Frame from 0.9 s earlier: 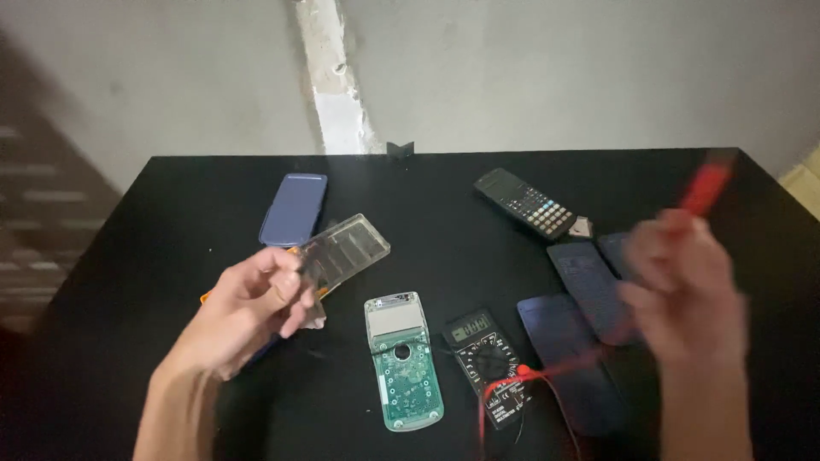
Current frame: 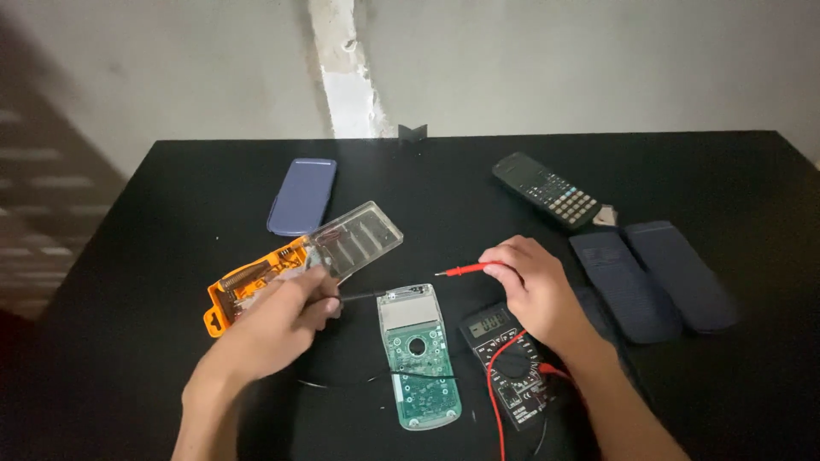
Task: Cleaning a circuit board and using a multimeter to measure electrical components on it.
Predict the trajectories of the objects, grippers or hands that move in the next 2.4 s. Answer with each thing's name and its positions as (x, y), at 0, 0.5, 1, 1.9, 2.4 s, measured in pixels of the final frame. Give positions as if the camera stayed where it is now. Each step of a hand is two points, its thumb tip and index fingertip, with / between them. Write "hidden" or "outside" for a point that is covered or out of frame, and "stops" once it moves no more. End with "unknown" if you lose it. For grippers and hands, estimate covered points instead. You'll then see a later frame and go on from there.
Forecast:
right hand: (491, 263)/(483, 264) (480, 273)/(471, 268) (478, 274)/(468, 268) stops

